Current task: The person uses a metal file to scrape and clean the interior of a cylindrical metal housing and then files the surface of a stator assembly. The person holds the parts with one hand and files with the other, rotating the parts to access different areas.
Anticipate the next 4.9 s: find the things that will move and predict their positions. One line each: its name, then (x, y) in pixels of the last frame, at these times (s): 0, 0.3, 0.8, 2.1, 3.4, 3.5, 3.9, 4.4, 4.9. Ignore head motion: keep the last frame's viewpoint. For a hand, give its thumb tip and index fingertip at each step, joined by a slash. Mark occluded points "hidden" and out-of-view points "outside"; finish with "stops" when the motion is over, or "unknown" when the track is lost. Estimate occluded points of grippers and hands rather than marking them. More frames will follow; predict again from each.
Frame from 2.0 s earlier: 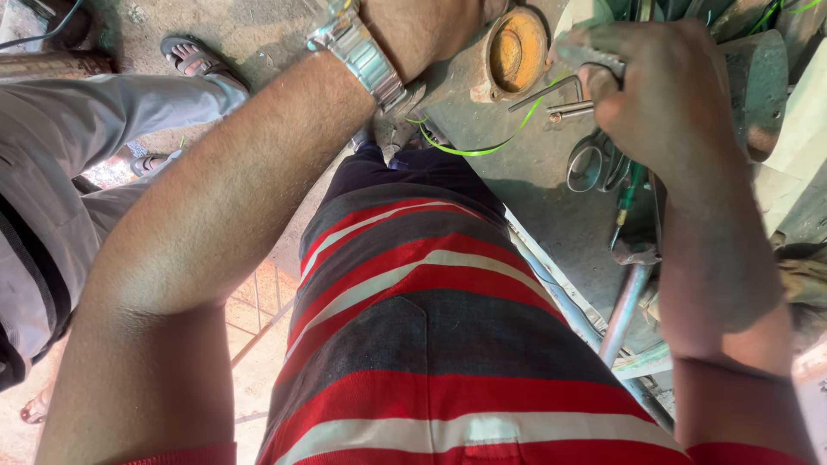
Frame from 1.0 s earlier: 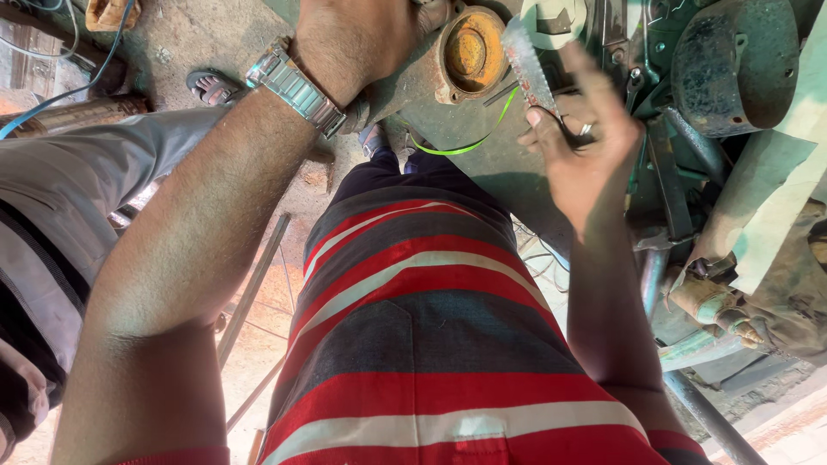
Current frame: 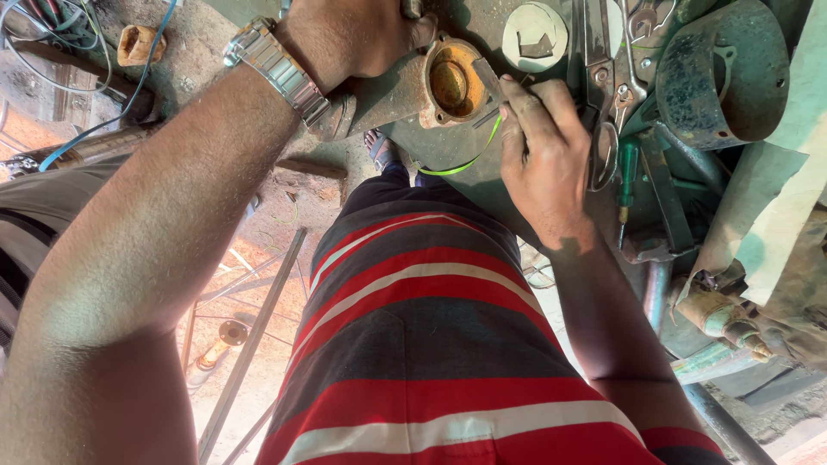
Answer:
rusty metal pump housing with pipes: (403, 88) (400, 90) (397, 89) (381, 72) (389, 61) stops
thin flat metal file blade: (491, 85) (494, 83) (493, 80) (487, 90) (462, 90) (474, 92) hidden hidden hidden
left hand: (446, 22)/(398, 5) (438, 32)/outside (434, 40)/outside (425, 29)/outside (435, 150)/(442, 29) (440, 184)/(460, 67) (371, 393)/(411, 305) (551, 455)/(582, 394) (570, 427)/(588, 399)
right hand: (509, 111)/(504, 76) (512, 117)/(505, 75) (508, 113)/(505, 75) (494, 126)/(485, 68) (468, 140)/(470, 82) (473, 135)/(478, 77) (489, 124)/(485, 103) (524, 124)/(504, 87) (512, 121)/(500, 90)

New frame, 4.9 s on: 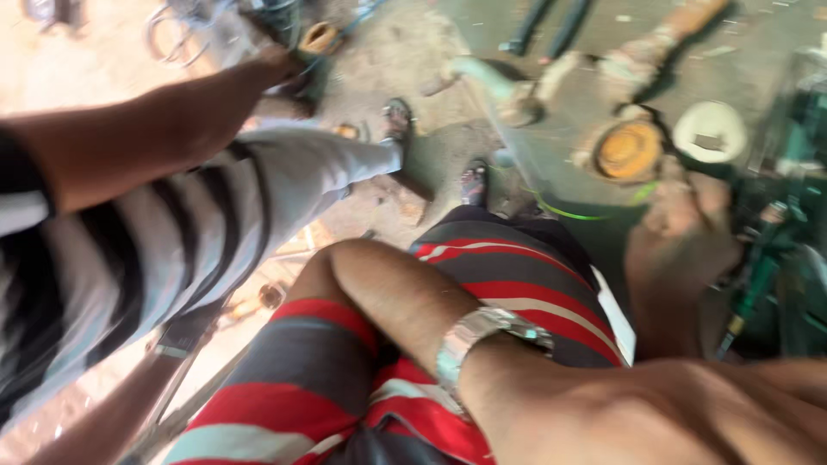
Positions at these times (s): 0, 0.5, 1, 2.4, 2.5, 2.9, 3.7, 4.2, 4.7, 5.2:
rusty metal pump housing with pipes: (581, 103) (581, 103) (581, 103) (643, 86) (647, 87) (587, 139) (568, 127) (546, 132) (528, 127) (514, 121)
thin flat metal file blade: hidden hidden (657, 175) (679, 154) (682, 157) (614, 213) (611, 249) (616, 235) (593, 209) (585, 197)
left hand: outside outside (552, 190)/(543, 197) (639, 107)/(603, 37) (650, 110)/(614, 40) (593, 146)/(549, 84) (571, 107)/(509, 37) (538, 113)/(482, 69) (513, 106)/(464, 60) (496, 104)/(453, 60)
right hand: (660, 196)/(661, 165) (660, 197)/(661, 168) (656, 211)/(663, 167) (679, 194)/(696, 156) (680, 199)/(700, 154) (620, 244)/(634, 205) (607, 239)/(624, 199) (616, 241)/(622, 193) (610, 250)/(600, 201) (591, 235)/(583, 197)

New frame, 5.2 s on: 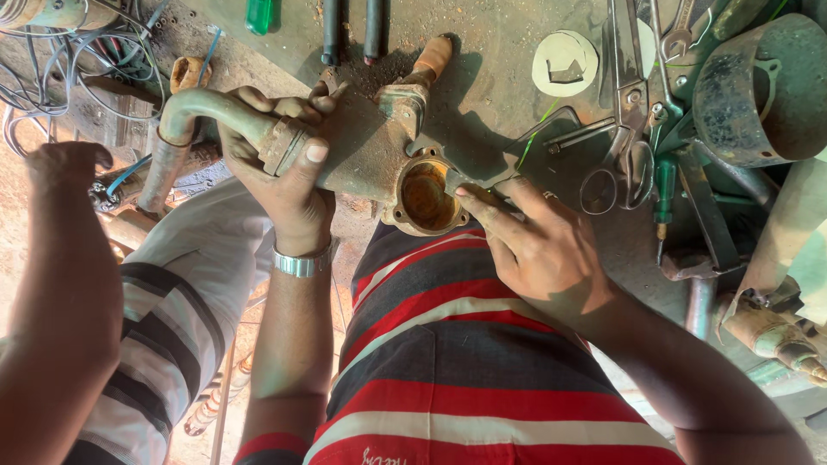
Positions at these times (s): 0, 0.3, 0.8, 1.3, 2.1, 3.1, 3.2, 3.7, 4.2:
rusty metal pump housing with pipes: (359, 145) (403, 144) (468, 109) (439, 119) (454, 130) (451, 125) (452, 128) (456, 126) (457, 121)
thin flat metal file blade: (463, 189) (500, 191) (533, 160) (516, 161) (514, 154) (520, 142) (525, 143) (523, 147) (522, 153)
left hand: (326, 143)/(267, 108) (380, 151)/(316, 105) (458, 135)/(404, 62) (410, 129)/(341, 104) (483, 118)/(465, 56) (489, 100)/(445, 61) (488, 98)/(446, 62) (463, 87)/(439, 73) (478, 100)/(472, 42)
right hand: (485, 221)/(459, 192) (507, 215)/(499, 182) (533, 185)/(537, 153) (519, 192)/(520, 164) (518, 168)/(519, 149) (537, 170)/(529, 141) (541, 169)/(529, 141) (538, 176)/(529, 149) (520, 184)/(516, 151)

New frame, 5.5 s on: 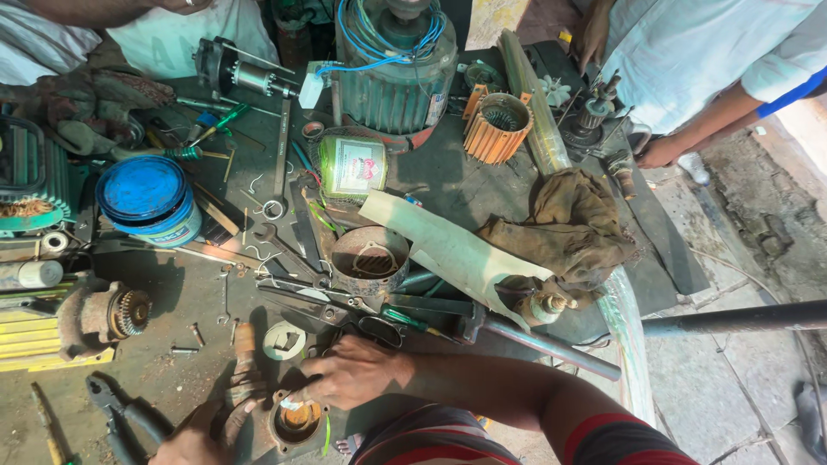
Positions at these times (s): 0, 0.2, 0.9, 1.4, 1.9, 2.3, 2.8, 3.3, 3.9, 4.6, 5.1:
rusty metal pump housing with pipes: (253, 426) (253, 430) (253, 432) (255, 434) (252, 436) (253, 433) (252, 428) (251, 426) (262, 425) (266, 430) (272, 431)
thin flat metal file blade: (295, 399) (293, 404) (292, 407) (293, 408) (291, 410) (293, 411) (298, 401) (326, 385) (319, 390) stops
left hand: (253, 398)/(220, 388) (249, 401)/(221, 391) (253, 405)/(219, 395) (252, 412)/(218, 398) (251, 413)/(217, 402) (252, 409)/(217, 400) (251, 400)/(218, 390) (254, 384)/(222, 373) (250, 420)/(219, 429) (238, 423)/(228, 406) (240, 421)/(229, 407)
right hand: (317, 402)/(287, 406) (316, 403)/(286, 408) (309, 418)/(288, 408) (307, 416)/(287, 407) (310, 416)/(293, 408) (311, 417)/(289, 407) (317, 406)/(292, 392) (341, 395)/(318, 391) (327, 398)/(309, 381) (349, 380)/(335, 388) (336, 371)/(328, 383)

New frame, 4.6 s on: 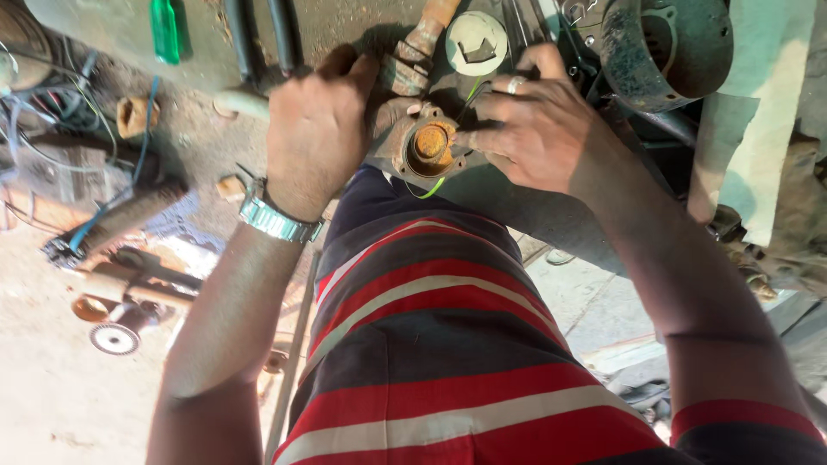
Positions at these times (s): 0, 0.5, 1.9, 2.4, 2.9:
left hand: (366, 95)/(366, 66) (365, 93)/(364, 66) (359, 79)/(356, 73) (363, 87)/(360, 77) (369, 96)/(361, 80)
right hand: (489, 153)/(470, 147) (487, 133)/(468, 136) (485, 132)/(466, 143) (469, 142)/(457, 151) (452, 153)/(444, 155)

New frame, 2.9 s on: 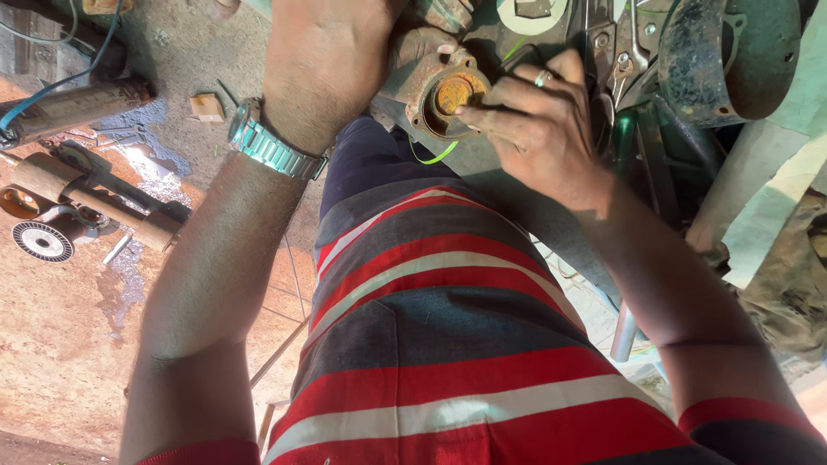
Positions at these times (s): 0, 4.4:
thin flat metal file blade: (473, 106) (465, 123)
left hand: (396, 25)/(391, 3) (438, 43)/(399, 5)
right hand: (471, 118)/(463, 117) (458, 151)/(448, 124)

